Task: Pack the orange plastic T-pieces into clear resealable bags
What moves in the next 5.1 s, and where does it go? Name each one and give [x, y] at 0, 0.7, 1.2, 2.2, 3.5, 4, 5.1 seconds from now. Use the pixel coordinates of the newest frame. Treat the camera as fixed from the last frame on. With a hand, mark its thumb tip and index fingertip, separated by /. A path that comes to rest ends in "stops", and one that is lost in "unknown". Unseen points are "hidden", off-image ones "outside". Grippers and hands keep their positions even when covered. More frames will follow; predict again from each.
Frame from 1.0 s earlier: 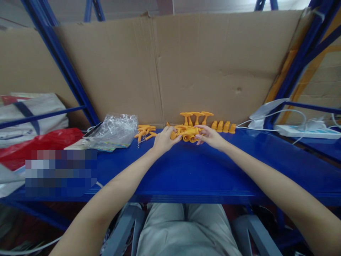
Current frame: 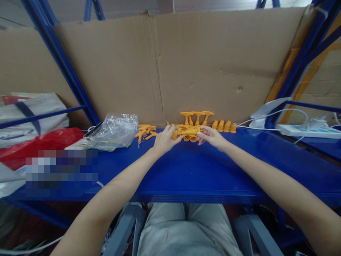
orange corkscrew with sleeve: [188, 132] [199, 129] [201, 132] [206, 133] stops
orange T-handle with metal spiral: [151, 135] [154, 134] [158, 134] [160, 134] [163, 143] stops
left hand: [181, 136]/[178, 129] [157, 138]/[156, 132] [154, 135]/[157, 129] [160, 134]/[157, 122] [164, 140]/[162, 138] [163, 140]/[161, 135] [158, 142]/[165, 139]
right hand: [195, 133]/[195, 130] [203, 134]/[201, 128] [204, 138]/[198, 126] [205, 134]/[201, 122] [227, 131]/[227, 129] stops

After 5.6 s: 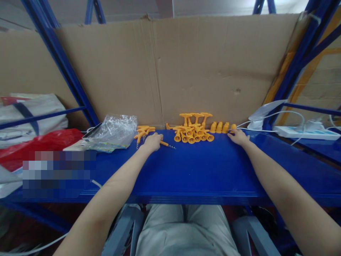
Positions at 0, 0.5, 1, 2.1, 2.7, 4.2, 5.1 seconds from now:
orange T-handle with metal spiral: [164, 144] [171, 136] [174, 136] [178, 137] stops
orange bell-shaped sleeve: [233, 128] [231, 121] [201, 134] [195, 136] [191, 135] stops
left hand: [157, 142]/[162, 141] [169, 139]/[170, 134] [170, 138]/[172, 134] [175, 140]/[176, 136] [179, 139]/[175, 135] stops
right hand: [228, 133]/[228, 130] [231, 125]/[231, 120] [202, 136]/[199, 131] [194, 139]/[191, 133] [194, 138]/[194, 133] stops

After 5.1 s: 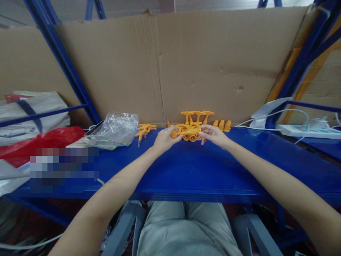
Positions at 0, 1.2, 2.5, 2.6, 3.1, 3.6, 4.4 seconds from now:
orange T-handle with metal spiral: [178, 134] [178, 135] [179, 133] [180, 128] [183, 122] [184, 125] hidden
orange bell-shaped sleeve: [194, 132] [193, 134] [193, 132] [195, 129] [192, 124] [192, 126] hidden
orange T-handle with metal spiral: [141, 136] [141, 136] [141, 136] [141, 136] [139, 136] [148, 136] [164, 136]
left hand: [181, 135]/[177, 133] [181, 137]/[177, 135] [181, 135]/[178, 128] [177, 131]/[174, 120] [151, 137]/[149, 131] [148, 137]/[147, 133] [164, 141]/[164, 140]
right hand: [197, 134]/[198, 130] [197, 132]/[199, 135] [195, 134]/[196, 131] [197, 131]/[199, 127] [190, 128]/[188, 121] [187, 130]/[183, 127] [216, 124]/[212, 119]

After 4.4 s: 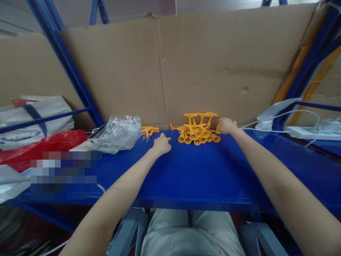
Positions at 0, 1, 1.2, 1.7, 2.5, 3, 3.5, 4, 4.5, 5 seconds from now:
orange T-handle with metal spiral: [167, 139] [169, 143] [169, 143] [168, 146] [175, 134] [178, 136] [178, 135] [178, 135] [180, 136] [183, 136]
orange bell-shaped sleeve: hidden [222, 132] [223, 133] [227, 133] [227, 130] [210, 131] [205, 135] [204, 136] [206, 137] [202, 135]
left hand: [166, 144]/[167, 142] [169, 144]/[169, 142] [167, 142]/[167, 142] [161, 144]/[166, 142] [172, 138]/[175, 134] [175, 138]/[177, 134] [175, 139]/[177, 134] [174, 138]/[176, 133] [177, 139]/[179, 134] [178, 140]/[180, 138]
right hand: [220, 126]/[216, 121] [219, 129]/[221, 127] [221, 131]/[222, 129] [223, 137]/[227, 136] [225, 131]/[225, 128] [211, 134]/[208, 127] [202, 139]/[203, 134] [203, 139]/[205, 135] [203, 140]/[205, 135] [203, 138]/[201, 133]

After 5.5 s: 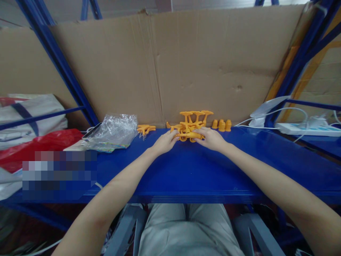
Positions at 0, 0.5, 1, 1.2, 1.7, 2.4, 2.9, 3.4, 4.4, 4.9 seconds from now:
right hand: [195, 138]/[192, 132] [194, 137]/[193, 128] [195, 131]/[193, 131] [194, 131]/[195, 132] [194, 134]/[196, 130] [194, 133]/[198, 134] [193, 136]/[193, 129] [193, 127]/[195, 137] [195, 124]/[194, 137] [193, 131]/[192, 134]

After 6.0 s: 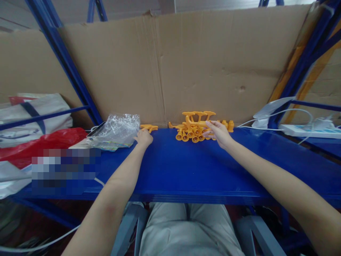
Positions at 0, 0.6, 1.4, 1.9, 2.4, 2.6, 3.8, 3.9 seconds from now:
orange T-handle with metal spiral: [145, 131] [160, 129] [171, 138] [172, 141] [173, 142] [174, 142] stops
left hand: [148, 135]/[148, 132] [160, 131]/[162, 132] [169, 139]/[171, 139] [171, 142]/[173, 142] [171, 143]/[174, 143] [171, 143]/[174, 143] [174, 143]/[176, 144] [175, 143]/[177, 144]
right hand: [204, 121]/[207, 123] [206, 122]/[209, 119] [203, 134]/[202, 126] [203, 135]/[201, 128] [223, 122]/[222, 117] [226, 128]/[223, 123] [223, 136]/[228, 136] [224, 137]/[228, 137]

